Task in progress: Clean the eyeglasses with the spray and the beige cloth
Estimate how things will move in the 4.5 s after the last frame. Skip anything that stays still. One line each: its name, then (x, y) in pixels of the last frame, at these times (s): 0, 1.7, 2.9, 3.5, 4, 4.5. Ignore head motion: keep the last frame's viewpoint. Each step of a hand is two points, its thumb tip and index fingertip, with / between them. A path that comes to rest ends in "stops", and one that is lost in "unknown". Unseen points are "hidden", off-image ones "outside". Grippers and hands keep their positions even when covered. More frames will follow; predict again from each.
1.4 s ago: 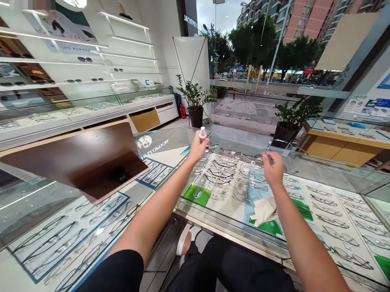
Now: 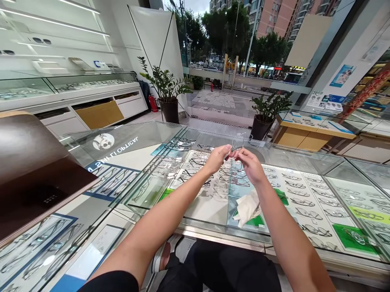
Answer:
small spray bottle with white top: (227, 152) (133, 150) (130, 156) stops
thin-framed clear eyeglasses: (235, 151) (254, 146) (264, 147) (264, 147) (269, 142) (256, 145)
beige cleaning cloth: (247, 208) (247, 208) (255, 200) (257, 206) (235, 186) (233, 142)
left hand: (230, 145)/(228, 157) (144, 151)/(138, 152) (246, 201)/(249, 196) (257, 202)/(257, 199) (243, 164)/(237, 171) (231, 131)/(232, 134)
right hand: (238, 153)/(237, 159) (256, 146)/(254, 150) (266, 147)/(265, 150) (265, 146)/(264, 148) (270, 145)/(269, 148) (260, 148)/(257, 151)

